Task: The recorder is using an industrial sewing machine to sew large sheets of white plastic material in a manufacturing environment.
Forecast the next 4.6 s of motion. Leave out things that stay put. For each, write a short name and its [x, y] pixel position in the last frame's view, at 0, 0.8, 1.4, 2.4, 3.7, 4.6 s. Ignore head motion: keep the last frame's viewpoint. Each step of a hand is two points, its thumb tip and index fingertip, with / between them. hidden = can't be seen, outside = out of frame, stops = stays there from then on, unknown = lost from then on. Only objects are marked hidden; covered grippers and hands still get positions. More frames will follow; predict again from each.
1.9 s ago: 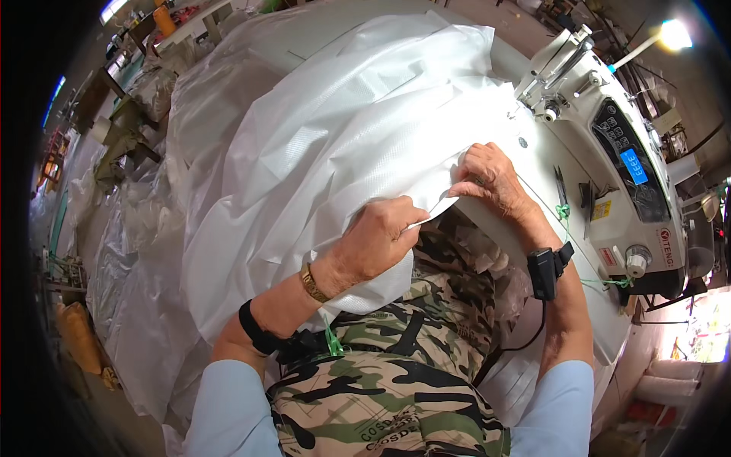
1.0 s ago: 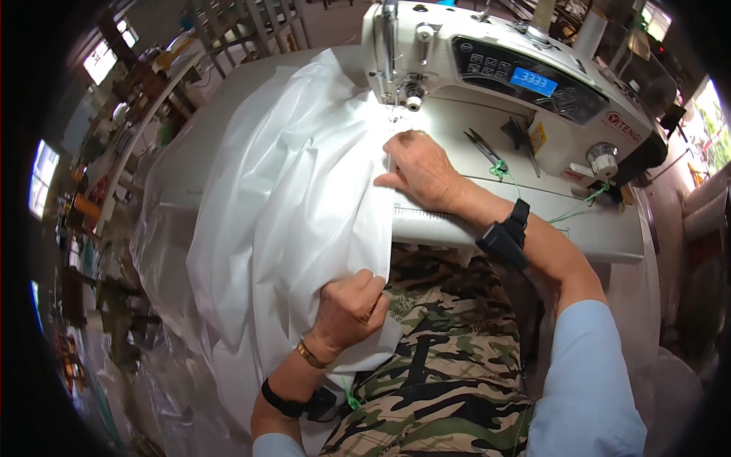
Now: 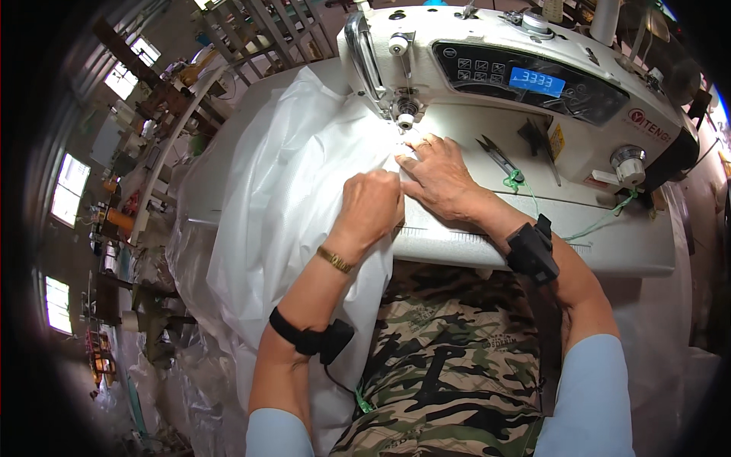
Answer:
large white plastic sheet: [297, 211] [291, 214] [288, 199] [315, 243] [296, 289] [273, 282]
left hand: [397, 189]/[388, 194] [389, 196]/[392, 188] [387, 166]/[388, 161] [236, 174]/[238, 167] [215, 305]/[207, 273] [234, 399]/[221, 389]
right hand: [397, 187]/[398, 158] [409, 173]/[401, 165] [404, 174]/[400, 159] [441, 182]/[440, 152] [391, 317]/[398, 295] [338, 369]/[326, 344]

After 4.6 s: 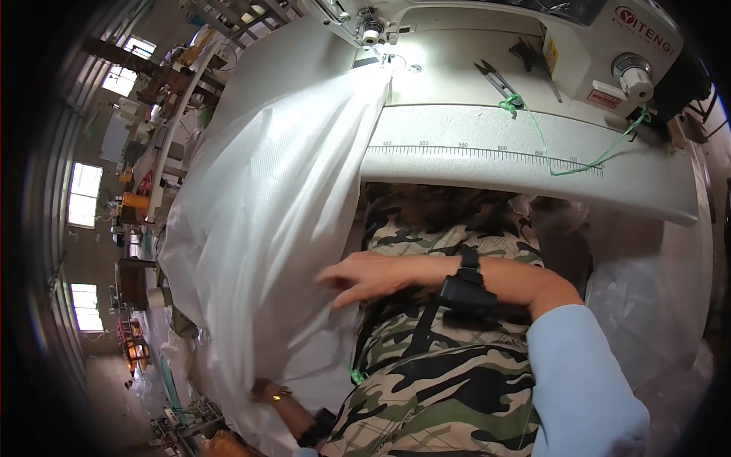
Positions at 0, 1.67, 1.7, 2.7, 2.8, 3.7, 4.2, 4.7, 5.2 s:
large white plastic sheet: [280, 228] [310, 234] [312, 231] [313, 220] [312, 211] [312, 213] [318, 207] [311, 192] [322, 206]
left hand: [242, 348]/[232, 341] [338, 286]/[334, 283] [331, 290]/[330, 288] [303, 201]/[312, 208] [297, 200]/[306, 207] [351, 226]/[347, 236] [344, 231]/[356, 241] [314, 212]/[315, 205] [393, 237]/[390, 237]
right hand: [336, 307]/[327, 283] [415, 239]/[430, 235] [408, 241]/[423, 235] [377, 216]/[382, 207] [368, 218]/[373, 216] [362, 255]/[378, 260] [339, 292]/[352, 284] [313, 243]/[310, 215] [422, 230]/[430, 223]

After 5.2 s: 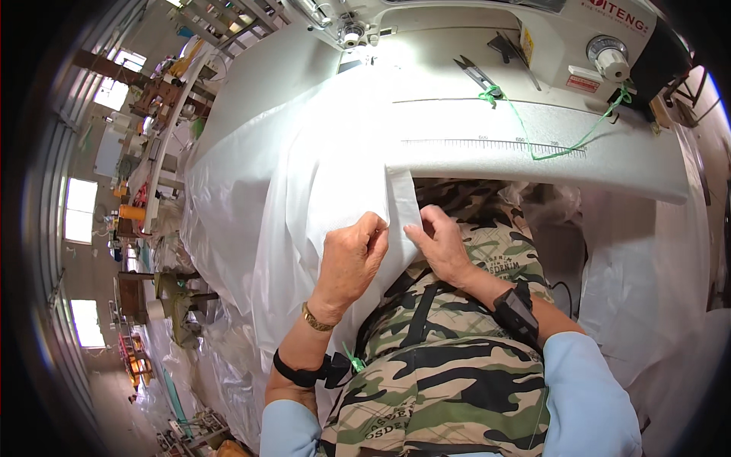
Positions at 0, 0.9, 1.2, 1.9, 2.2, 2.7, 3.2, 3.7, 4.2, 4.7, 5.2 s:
large white plastic sheet: [314, 206] [307, 194] [307, 188] [293, 186] [287, 187] [283, 189] [285, 187] [286, 193] stops
left hand: [383, 230]/[380, 231] [361, 222]/[350, 226] [303, 128]/[293, 124] [390, 94]/[368, 93] [375, 93]/[367, 94] [376, 97]/[368, 100] [366, 93]/[373, 96] [374, 95]/[379, 92] [378, 103]/[381, 95] [380, 106]/[376, 88] [380, 97]/[375, 87]
right hand: [412, 224]/[420, 216] [380, 187]/[374, 178] [383, 197]/[379, 190] [374, 201]/[374, 190] [370, 199]/[370, 190] [368, 204]/[366, 196] [382, 89]/[383, 70] [379, 77]/[376, 76] [374, 73]/[377, 78] [375, 79]/[383, 74] [392, 82]/[385, 82]

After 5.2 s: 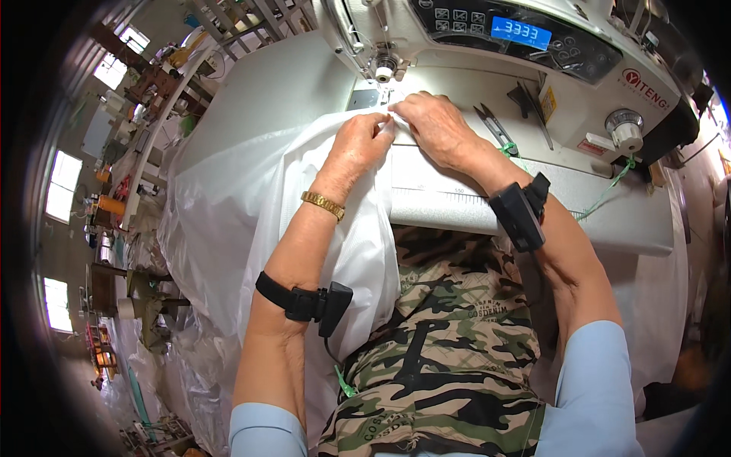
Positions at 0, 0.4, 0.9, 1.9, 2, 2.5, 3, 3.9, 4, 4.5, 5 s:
large white plastic sheet: [286, 223] [281, 227] [280, 229] [290, 230] [291, 231] [294, 230] [292, 257] [300, 269] [302, 268] [294, 276] [287, 281]
left hand: [391, 132]/[386, 119] [390, 139]/[386, 126] [391, 137]/[386, 114] [392, 130]/[383, 119] [392, 131]/[382, 120] [389, 128]/[382, 115] [373, 311]/[363, 291] [364, 344]/[349, 321] [365, 328]/[350, 309] [365, 315]/[361, 313] [359, 315]/[364, 309]
right hand: [406, 119]/[398, 116] [409, 127]/[399, 118] [394, 122]/[395, 113] [405, 124]/[402, 116] [405, 125]/[403, 116] [404, 124]/[401, 113] [415, 287]/[421, 256] [429, 312]/[428, 312] [428, 309]/[429, 302] [379, 311]/[385, 308] [353, 346]/[379, 329]

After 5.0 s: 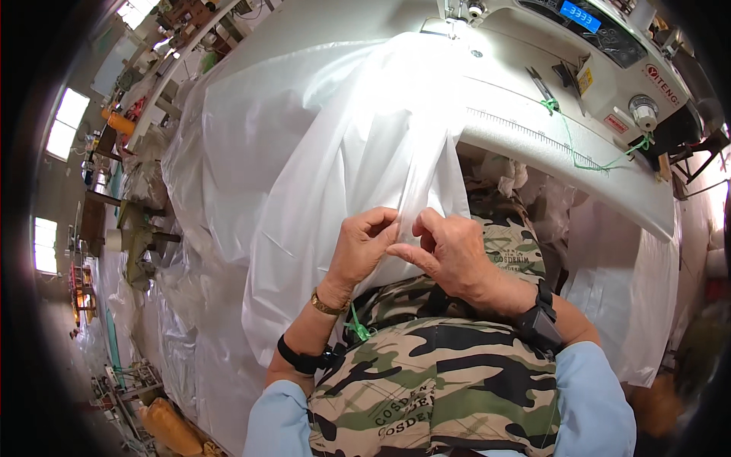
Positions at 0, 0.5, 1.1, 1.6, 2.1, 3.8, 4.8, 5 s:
large white plastic sheet: [331, 177] [339, 177] [337, 174] [337, 158] [328, 121] [288, 160] [303, 154] [305, 150]
left hand: [397, 227]/[402, 224] [399, 208]/[403, 219] [371, 177]/[369, 192] [407, 205]/[410, 206] [328, 172]/[330, 179] [374, 199]/[362, 174] [354, 192]/[355, 175] [365, 200]/[371, 185]
right hand: [393, 252]/[420, 241] [392, 260]/[400, 256] [455, 228]/[460, 226] [385, 286]/[396, 278] [404, 169]/[410, 153] [420, 119]/[415, 109] [430, 86]/[445, 73] [432, 82]/[445, 68]

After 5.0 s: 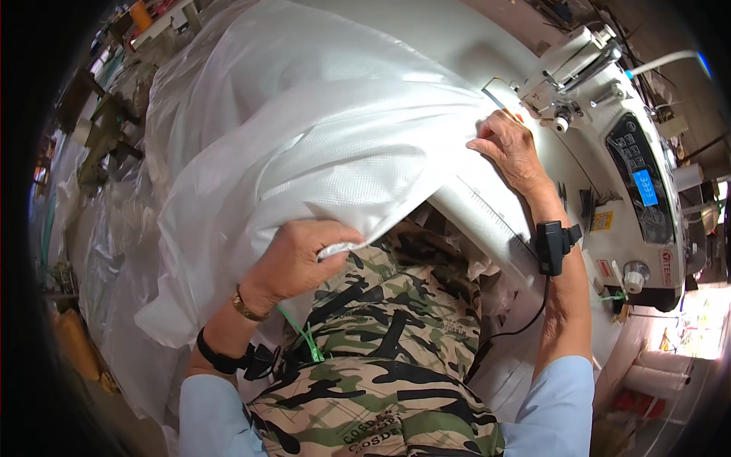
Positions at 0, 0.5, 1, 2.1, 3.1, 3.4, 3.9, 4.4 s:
large white plastic sheet: [303, 160] [346, 147] [363, 128] [314, 146] [353, 179] [362, 179] [362, 191] [355, 174]
left hand: [346, 253]/[359, 240] [391, 275]/[379, 273] [433, 206]/[422, 203] [285, 280]/[287, 263] [222, 233]/[223, 218] [300, 285]/[310, 268] [337, 309]/[332, 304] [300, 221]/[300, 233]
right hand: [468, 149]/[487, 139] [473, 156]/[488, 150] [474, 156]/[488, 141] [481, 206]/[493, 179] [484, 293]/[493, 284] [381, 272]/[373, 265] [317, 376]/[312, 358] [389, 228]/[390, 218]

